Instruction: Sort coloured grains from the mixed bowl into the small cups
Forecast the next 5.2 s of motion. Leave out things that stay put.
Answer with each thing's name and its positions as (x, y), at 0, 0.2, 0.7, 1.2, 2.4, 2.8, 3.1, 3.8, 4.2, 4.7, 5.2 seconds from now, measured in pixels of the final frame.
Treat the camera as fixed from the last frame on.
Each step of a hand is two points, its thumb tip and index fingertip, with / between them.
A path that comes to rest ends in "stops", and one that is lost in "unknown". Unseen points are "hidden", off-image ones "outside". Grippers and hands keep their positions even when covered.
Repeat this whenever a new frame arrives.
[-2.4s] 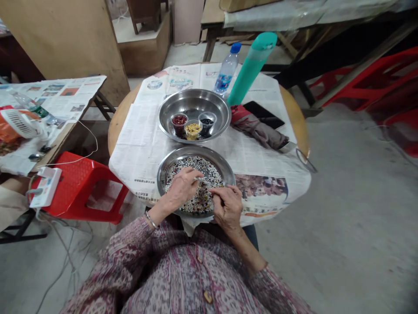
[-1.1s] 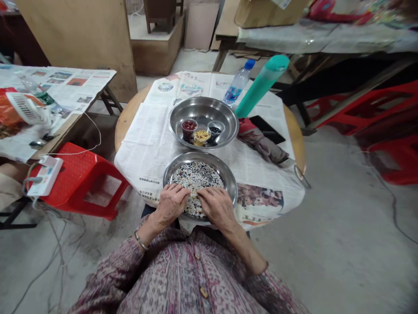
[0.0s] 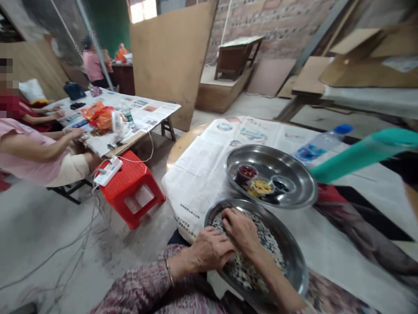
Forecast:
right hand: (226, 217)/(223, 219) (232, 225)/(226, 224) (251, 232)/(244, 228) (236, 223)/(232, 223) (235, 219)/(231, 220) (237, 218)/(231, 220) (237, 218)/(230, 217) (226, 217)/(223, 220) stops

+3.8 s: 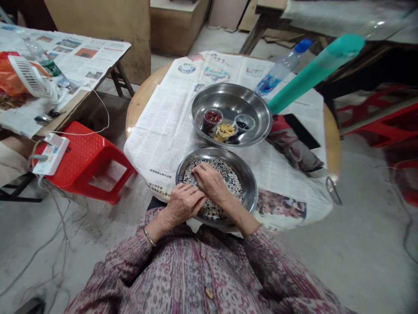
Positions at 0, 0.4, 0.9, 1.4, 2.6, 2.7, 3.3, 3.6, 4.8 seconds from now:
left hand: (207, 198)/(202, 199) (207, 198)/(202, 199) (207, 198)/(202, 199) (207, 198)/(202, 198) (207, 198)/(202, 198) (206, 197)/(202, 199) (201, 180)/(204, 181) (210, 181)/(212, 182) (207, 182)/(212, 181)
right hand: (194, 172)/(192, 175) (196, 172)/(192, 174) (194, 172)/(192, 175) (195, 170)/(192, 173) (198, 174)/(193, 174) (201, 175)/(195, 176) (215, 185)/(212, 184) (216, 185)/(213, 183) (211, 189)/(208, 188)

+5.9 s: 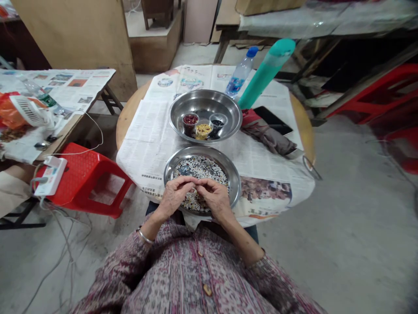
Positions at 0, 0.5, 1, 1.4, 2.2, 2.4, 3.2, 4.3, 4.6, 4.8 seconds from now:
small red grain: (196, 184) (196, 184) (195, 183) (196, 182) (197, 183) (197, 184) (196, 187) (197, 192) (197, 190) (197, 189)
left hand: (194, 184)/(199, 182) (194, 184)/(198, 182) (194, 184)/(196, 180) (192, 185)/(196, 183) (194, 187)/(197, 185) (195, 188)/(197, 185) (198, 190)/(202, 184) (195, 195)/(201, 192) (196, 193)/(201, 190) (197, 191)/(201, 189)
right hand: (195, 185)/(194, 185) (194, 186)/(194, 185) (197, 184)/(197, 182) (199, 185)/(200, 181) (199, 185)/(201, 182) (198, 186)/(199, 184) (196, 189)/(199, 186) (198, 195)/(201, 189) (197, 193)/(201, 187) (198, 190)/(201, 187)

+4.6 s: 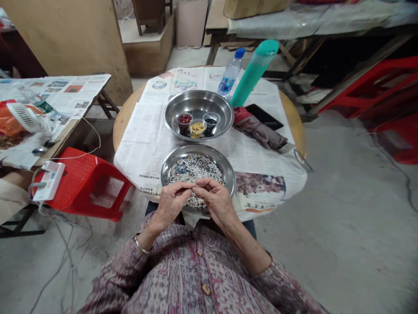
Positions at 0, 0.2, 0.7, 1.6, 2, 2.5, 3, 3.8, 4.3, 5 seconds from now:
small red grain: (193, 187) (193, 185) (193, 185) (191, 192) (192, 192) (192, 194) (195, 193) (182, 185) (185, 184) (187, 180)
left hand: (192, 189)/(197, 187) (193, 188)/(197, 186) (193, 188)/(196, 185) (190, 195)/(194, 192) (191, 196)/(195, 193) (192, 197)/(195, 194) (193, 194)/(195, 194) (182, 185)/(181, 186) (185, 187)/(185, 186) (187, 182)/(188, 180)
right hand: (193, 189)/(197, 184) (193, 187)/(197, 183) (193, 186)/(195, 184) (192, 194)/(194, 192) (193, 194)/(194, 192) (193, 195)/(195, 193) (195, 195)/(197, 191) (185, 196)/(180, 197) (184, 194)/(180, 192) (193, 194)/(186, 192)

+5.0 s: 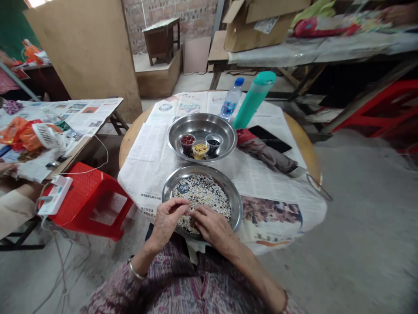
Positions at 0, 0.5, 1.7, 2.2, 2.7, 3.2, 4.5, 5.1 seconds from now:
small red grain: (189, 203) (193, 136) hidden hidden hidden hidden hidden hidden
left hand: (189, 206)/(190, 203) (190, 139)/(194, 138) (193, 195)/(198, 195) (220, 212)/(222, 208) (197, 219)/(197, 210) (199, 192)/(210, 191) (196, 193)/(198, 194) (193, 194)/(196, 197)
right hand: (197, 219)/(189, 216) (216, 214)/(209, 210) (226, 217)/(220, 213) (233, 216)/(229, 206) (231, 215)/(225, 207) (232, 215)/(224, 208) stops

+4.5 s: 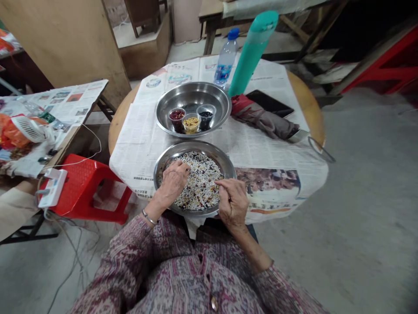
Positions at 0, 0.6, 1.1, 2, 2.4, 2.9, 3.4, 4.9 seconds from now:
left hand: (188, 171)/(190, 172) (183, 172)/(187, 175) (180, 171)/(186, 170) (178, 171)/(185, 169) (179, 172)/(185, 171) (187, 173)/(188, 171) (189, 173)/(190, 174) (195, 181)/(198, 184)

